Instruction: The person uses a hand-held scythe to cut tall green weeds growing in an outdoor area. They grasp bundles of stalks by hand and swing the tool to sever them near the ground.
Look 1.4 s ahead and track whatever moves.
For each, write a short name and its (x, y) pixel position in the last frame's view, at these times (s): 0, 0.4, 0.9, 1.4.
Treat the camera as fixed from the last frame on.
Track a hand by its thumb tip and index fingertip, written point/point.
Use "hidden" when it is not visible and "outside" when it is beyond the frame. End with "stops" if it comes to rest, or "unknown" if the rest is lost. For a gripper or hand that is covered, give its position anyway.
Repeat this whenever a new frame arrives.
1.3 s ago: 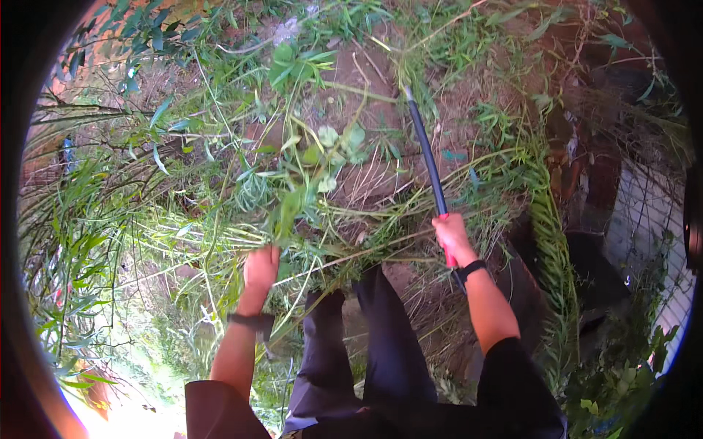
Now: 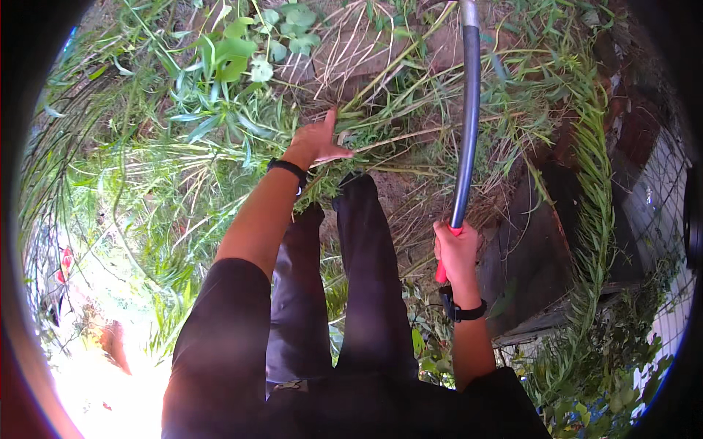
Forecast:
hand scythe with dark shaft and red grip: (469, 126) (466, 122) (407, 126) (422, 187)
bundle of cut green weed stalks: (368, 126) (351, 139) (288, 172) (250, 254)
left hand: (351, 157)/(330, 111) (325, 183)/(324, 143) (286, 189)/(265, 157) (227, 315)/(203, 295)
right hand: (435, 223)/(438, 231) (426, 229)/(432, 234) (400, 246)/(410, 253) (421, 297)/(428, 307)

